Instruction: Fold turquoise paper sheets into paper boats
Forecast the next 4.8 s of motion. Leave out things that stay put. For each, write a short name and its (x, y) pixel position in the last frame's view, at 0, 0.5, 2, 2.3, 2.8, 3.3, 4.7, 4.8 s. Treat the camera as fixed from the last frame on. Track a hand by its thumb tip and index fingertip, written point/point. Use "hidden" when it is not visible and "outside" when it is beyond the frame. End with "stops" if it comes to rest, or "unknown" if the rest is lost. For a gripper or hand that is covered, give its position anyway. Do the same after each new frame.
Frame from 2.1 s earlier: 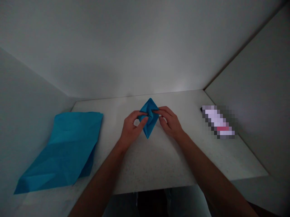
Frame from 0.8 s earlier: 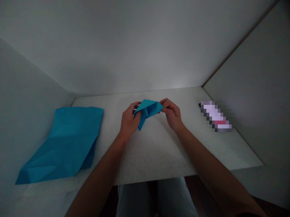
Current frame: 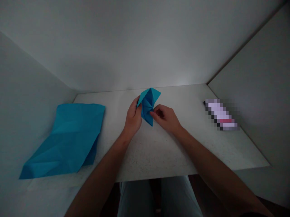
turquoise paper sheet: (148, 104) (153, 104) (157, 108) (151, 109) (156, 112) (151, 120) (154, 112) (154, 112)
left hand: (141, 103)/(143, 97) (145, 104)/(146, 96) (145, 108)/(149, 99) (140, 102)/(143, 102) (146, 109)/(145, 105) (148, 110)/(147, 106) (135, 97)/(132, 99) (147, 104)/(135, 98)
right hand: (150, 112)/(154, 114) (155, 110)/(155, 111) (156, 107)/(155, 106) (153, 114)/(153, 107) (158, 105)/(156, 105) (153, 116)/(152, 115) (160, 103)/(164, 106) (161, 102)/(165, 106)

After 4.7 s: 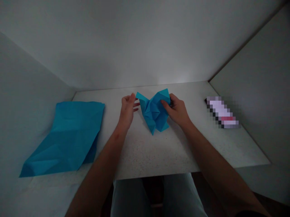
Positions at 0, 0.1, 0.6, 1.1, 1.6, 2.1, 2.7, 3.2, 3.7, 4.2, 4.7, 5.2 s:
turquoise paper sheet: (154, 110) (155, 110) (156, 105) (157, 111) (150, 105) (146, 103) (148, 100) (148, 91) (113, 100) (64, 135) (71, 135) (74, 128)
left hand: (135, 95)/(132, 97) (147, 101)/(135, 96) (144, 99)/(148, 101) (153, 106)/(153, 104) (149, 101)/(147, 99) (143, 98)/(145, 96) (135, 95)/(137, 95) (123, 92)/(123, 97) (77, 102)/(82, 109) (36, 165)/(17, 172) (61, 169)/(70, 154) (65, 157)/(76, 142)
right hand: (161, 101)/(165, 104) (161, 100)/(166, 104) (168, 93)/(166, 92) unknown

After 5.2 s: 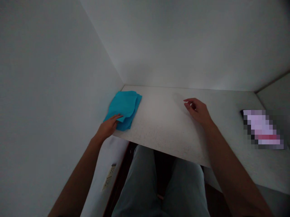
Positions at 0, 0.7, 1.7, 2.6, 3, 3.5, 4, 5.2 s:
turquoise paper sheet: (123, 107) (171, 116) (173, 112) (174, 113) (173, 103) (172, 115) (172, 118) (174, 119)
left hand: (116, 120)/(122, 115) (184, 142)/(182, 126) (161, 105)/(160, 100) (159, 113)/(158, 105) (159, 99)/(156, 99) (160, 104)/(157, 98) (162, 124)/(163, 117) (173, 127)/(169, 106)
right hand: (184, 104)/(183, 102) (192, 99)/(194, 95) (187, 109)/(186, 103) (187, 111)/(186, 104) (193, 101)/(195, 100) (186, 105)/(191, 97) (179, 127)/(178, 117) (178, 123)/(188, 103)

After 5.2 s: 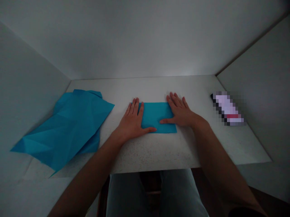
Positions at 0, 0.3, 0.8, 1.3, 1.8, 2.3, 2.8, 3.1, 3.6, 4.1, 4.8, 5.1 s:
left hand: (155, 129)/(144, 102) (155, 125)/(158, 112) (155, 123)/(154, 108) (154, 124)/(156, 117) (155, 125)/(157, 116) (148, 123)/(152, 112) (135, 110)/(129, 104) (135, 102)/(131, 103) (137, 104)/(134, 105) (137, 104)/(134, 106) (145, 120)/(148, 113) (149, 127)/(150, 114)
right hand: (159, 122)/(165, 95) (162, 114)/(166, 99) (159, 119)/(154, 115) (156, 111)/(150, 104) (175, 124)/(167, 119) (153, 109)/(152, 104) (155, 123)/(149, 108) (154, 116)/(149, 108) (151, 114)/(146, 107) (149, 115)/(144, 110) (154, 113)/(148, 103) (153, 112)/(148, 106)

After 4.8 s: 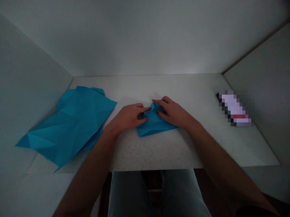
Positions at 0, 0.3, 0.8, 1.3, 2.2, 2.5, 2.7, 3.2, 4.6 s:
turquoise paper sheet: (155, 121) (156, 121) (159, 120) (160, 120) (160, 113) (158, 111) stops
left hand: (148, 118)/(151, 112) (152, 126)/(153, 113) (151, 119)/(154, 104) (154, 131)/(154, 104) (148, 117)/(150, 110) (152, 124)/(149, 114) (149, 116)/(146, 113) (148, 113)/(155, 111) (144, 115)/(142, 108)
right hand: (158, 111)/(151, 101) (157, 110)/(151, 105) (156, 113)/(153, 102) (161, 120)/(161, 114) (168, 118)/(165, 107) (170, 112)/(165, 108) (170, 105)/(168, 104) (164, 110)/(161, 111) (172, 108)/(172, 103)

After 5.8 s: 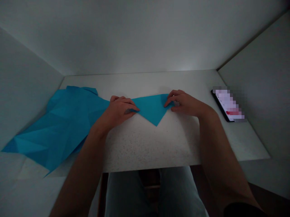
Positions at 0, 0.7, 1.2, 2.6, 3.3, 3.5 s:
turquoise paper sheet: (152, 107) (156, 109) (154, 104) (145, 110) stops
left hand: (134, 111)/(138, 112) (141, 121)/(146, 119) (140, 117)/(142, 116) (136, 108)/(128, 103) stops
right hand: (171, 109)/(165, 108) (159, 107)/(159, 105) (145, 120)/(147, 118) (167, 119)/(158, 111) (167, 116)/(160, 112) (168, 114)/(160, 112)

